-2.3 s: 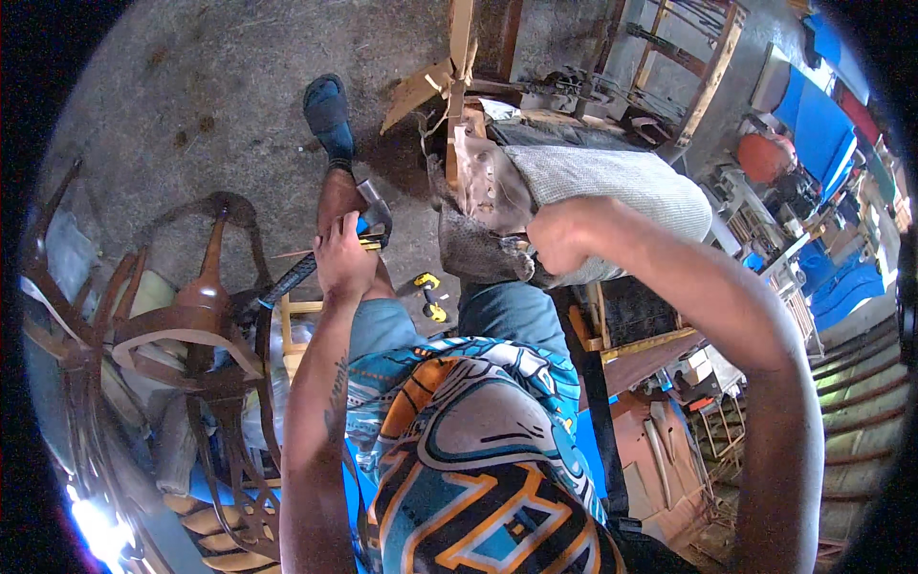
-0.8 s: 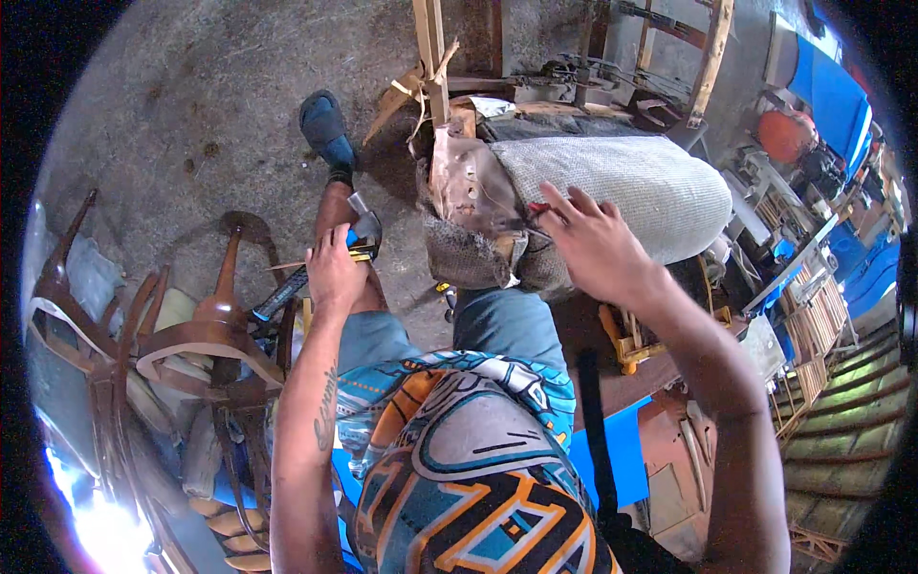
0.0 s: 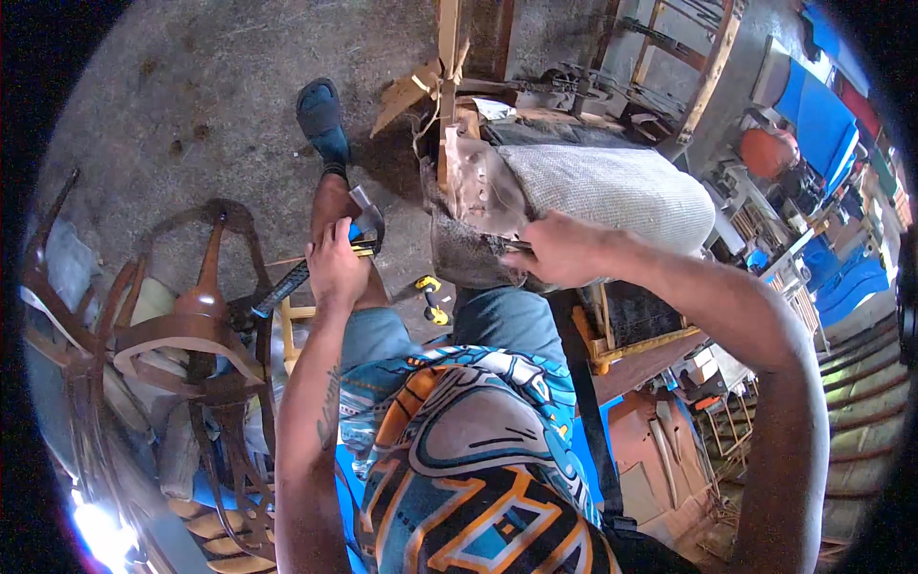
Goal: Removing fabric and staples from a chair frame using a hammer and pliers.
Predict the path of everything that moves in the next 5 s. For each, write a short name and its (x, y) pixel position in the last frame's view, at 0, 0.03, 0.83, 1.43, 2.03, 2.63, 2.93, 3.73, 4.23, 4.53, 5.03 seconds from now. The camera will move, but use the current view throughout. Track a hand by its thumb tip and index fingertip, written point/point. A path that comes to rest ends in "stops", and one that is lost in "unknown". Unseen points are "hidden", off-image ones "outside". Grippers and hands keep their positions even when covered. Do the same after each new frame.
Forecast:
claw hammer with blue and black handle: (334, 245) (332, 246) (339, 247) (460, 241) (256, 265) (332, 270) (334, 270) (253, 265) (543, 314) (622, 301) (594, 254)
yellow and black screwdriver: (333, 254) (331, 254) (332, 256) (448, 261) (233, 239) (327, 286) (335, 285) (232, 262) (517, 343) (611, 329) (436, 246)
red-handled pliers: (514, 247) (515, 247) (526, 251) (553, 213) (529, 222) (533, 236) (450, 258) (510, 289) (639, 262) stops
torn grey upholstery fabric flap: (470, 253) (469, 253) (470, 253) (498, 269) (471, 256) (474, 251) (448, 234) (469, 252) stops
left hand: (353, 250)/(345, 220) (353, 250)/(345, 219) (356, 257)/(347, 225) (476, 256)/(455, 232) (271, 235)/(263, 234) (346, 273)/(327, 253) (349, 273)/(331, 250) (252, 246)/(251, 233) (548, 337)/(550, 304) (635, 342)/(628, 314) (468, 242)/(433, 253)
right hand: (516, 257)/(537, 256) (515, 257)/(537, 258) (538, 277)/(538, 260) (572, 243)/(570, 215) (545, 253)/(543, 225) (562, 274)/(556, 242) (464, 285)/(470, 266) (490, 302)/(506, 271) (582, 316)/(617, 286) (563, 342)/(561, 320) (580, 288)/(577, 282)

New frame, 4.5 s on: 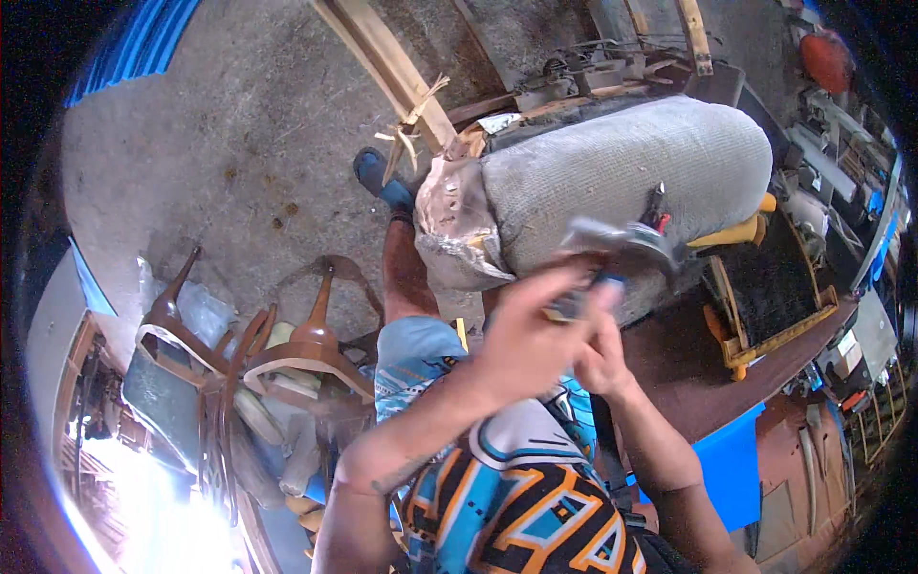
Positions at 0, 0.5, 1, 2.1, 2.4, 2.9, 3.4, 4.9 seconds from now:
claw hammer with blue and black handle: (610, 276) (598, 232) (624, 253) (502, 260) (507, 261) (509, 260) (515, 255) (598, 316)
yellow and black screwdriver: (562, 309) (427, 260) (445, 290) (503, 344) (495, 325) stops
torn grey upholstery fabric flap: (459, 264) (470, 265) (440, 255) stops
left hand: (600, 322)/(596, 288) (452, 251)/(434, 267) (495, 281)/(474, 284) (549, 365)/(518, 355) (539, 349)/(513, 342) (545, 356)/(519, 349) (544, 338)/(519, 334) (518, 353)/(523, 345)
right hand: (560, 335)/(556, 311) (585, 273)/(586, 268) (591, 264)/(599, 267) (474, 283)/(478, 260) (474, 278)/(478, 262) (476, 282)/(482, 268) (495, 279)/(488, 268) (581, 333)/(593, 335)

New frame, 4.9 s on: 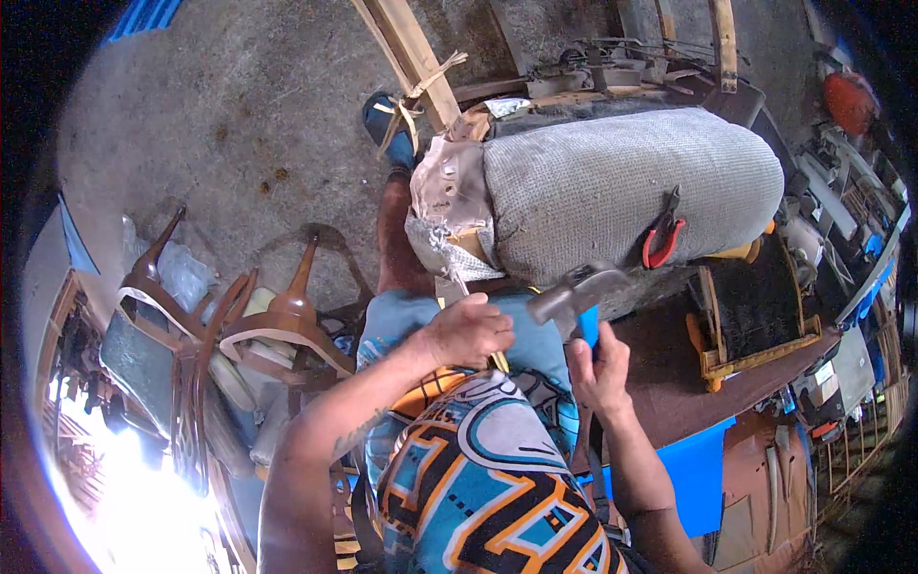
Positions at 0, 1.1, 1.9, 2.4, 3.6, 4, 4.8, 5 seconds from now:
claw hammer with blue and black handle: (587, 324) (614, 293) (702, 400) (562, 330) (582, 267) (569, 241) (656, 280) (651, 288)
yellow and black screwdriver: (480, 324) (540, 251) (511, 271) (498, 299) (355, 186) (413, 227) (526, 308) (498, 300)
left hand: (500, 350)/(506, 343) (575, 277)/(566, 264) (539, 292)/(531, 274) (523, 322)/(514, 312) (332, 158)/(346, 189) (436, 228)/(413, 225) (572, 324)/(545, 325) (541, 309)/(510, 315)
right hand: (568, 340)/(579, 342) (609, 326)/(621, 313) (614, 360)/(616, 361) (558, 350)/(572, 353) (569, 285)/(579, 301) (552, 257)/(564, 275) (636, 275)/(638, 273) (634, 279)/(634, 278)

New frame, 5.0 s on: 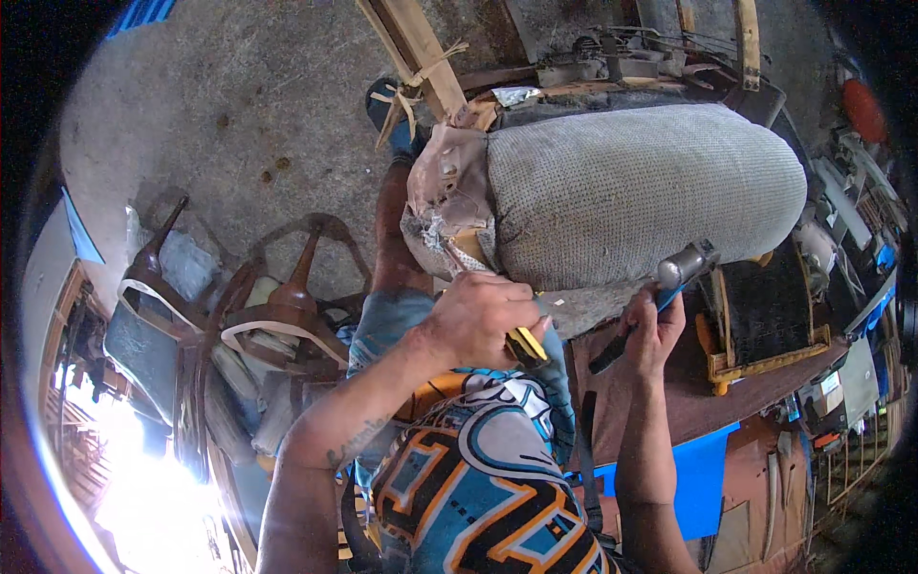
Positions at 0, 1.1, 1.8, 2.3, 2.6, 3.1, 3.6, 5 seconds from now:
claw hammer with blue and black handle: (664, 298) (547, 374) (589, 335) (644, 321) (670, 352) (690, 446) (552, 323) (563, 305)
yellow and black screwdriver: (498, 309) (487, 300) (352, 229) (502, 301) (512, 284) (505, 255) (489, 273) (498, 251)
left hand: (544, 320)/(510, 325) (508, 325)/(504, 319) (371, 204)/(372, 221) (553, 310)/(522, 318) (544, 294)/(535, 288) (536, 273)/(530, 264) (504, 295)/(500, 288) (531, 262)/(511, 265)
right hand: (647, 289)/(646, 286) (533, 399)/(555, 395) (572, 347)/(580, 330) (625, 324)/(622, 316) (650, 350)/(642, 337) (648, 402)/(651, 395) (547, 353)/(568, 341) (542, 320)/(569, 313)

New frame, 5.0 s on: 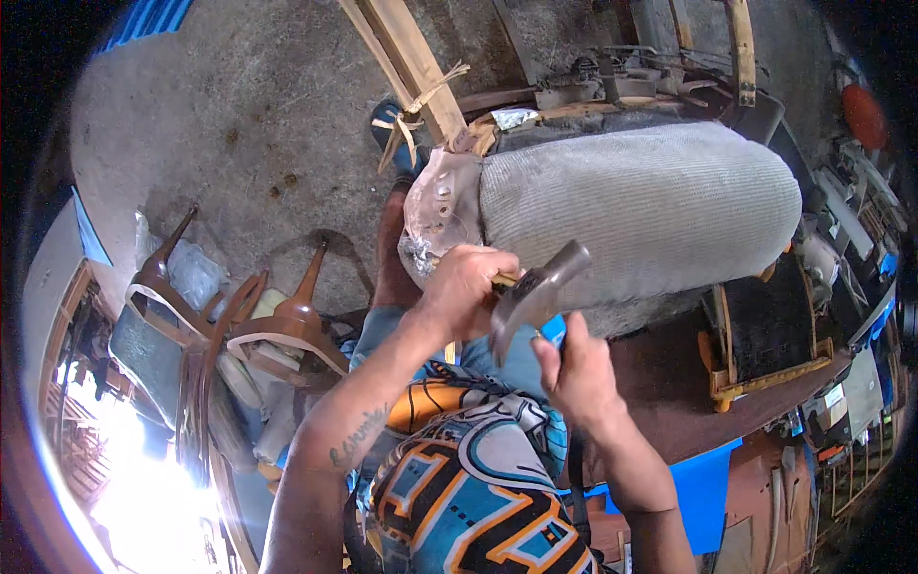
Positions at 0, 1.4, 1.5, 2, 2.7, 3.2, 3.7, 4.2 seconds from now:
claw hammer with blue and black handle: (551, 327) (521, 316) (521, 298) (574, 273) (575, 261) (644, 299) (638, 338) (690, 358)
yellow and black screwdriver: (488, 277) (466, 308) (471, 316) (399, 264) (501, 342) (489, 292) (500, 292) (496, 262)
torn grey upholstery fabric flap: (417, 257) (417, 257) (417, 257) (442, 286) (414, 266) stops
left hand: (519, 287)/(499, 290) (496, 331)/(489, 319) (474, 332)/(471, 327) (436, 258)/(414, 260) (545, 356)/(520, 356) (528, 287)/(502, 292) (526, 293)/(521, 292) (526, 267)/(522, 259)
right hand: (530, 342)/(557, 335) (501, 329)/(522, 307) (510, 321)/(525, 311) (555, 285)/(564, 283) (556, 269)/(568, 271) (598, 308)/(608, 300) (608, 354)/(621, 347) (689, 372)/(660, 340)

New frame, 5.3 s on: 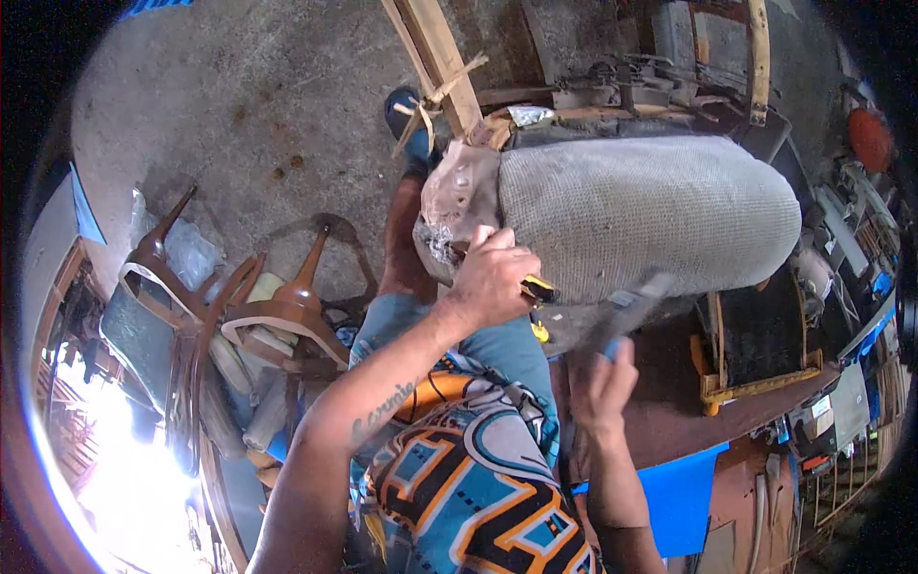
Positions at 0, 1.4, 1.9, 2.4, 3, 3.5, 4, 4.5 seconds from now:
claw hammer with blue and black handle: (617, 339) (531, 282) (411, 117) (580, 293) (495, 213) (536, 314) (581, 296) (551, 255)
yellow and black screwdriver: (506, 277) (484, 287) (495, 292) (507, 297) (495, 299) (487, 300) (435, 263) (410, 281)
torn grey upholstery fabric flap: (436, 250) (436, 250) (436, 250) (436, 250) (436, 250) (436, 250) (465, 277) (462, 271)
left hand: (530, 283)/(527, 280) (527, 315)/(523, 300) (477, 190)/(468, 173) (536, 307)/(536, 299) (520, 270)/(517, 260) (512, 326)/(511, 315) (464, 269)/(444, 275) (439, 287)/(429, 271)
right hand: (593, 348)/(593, 349) (512, 307)/(537, 300) (424, 177)/(458, 161) (549, 305)/(552, 296) (487, 240)/(519, 247) (525, 327)/(536, 323) (565, 302)/(573, 315) (538, 287)/(544, 272)

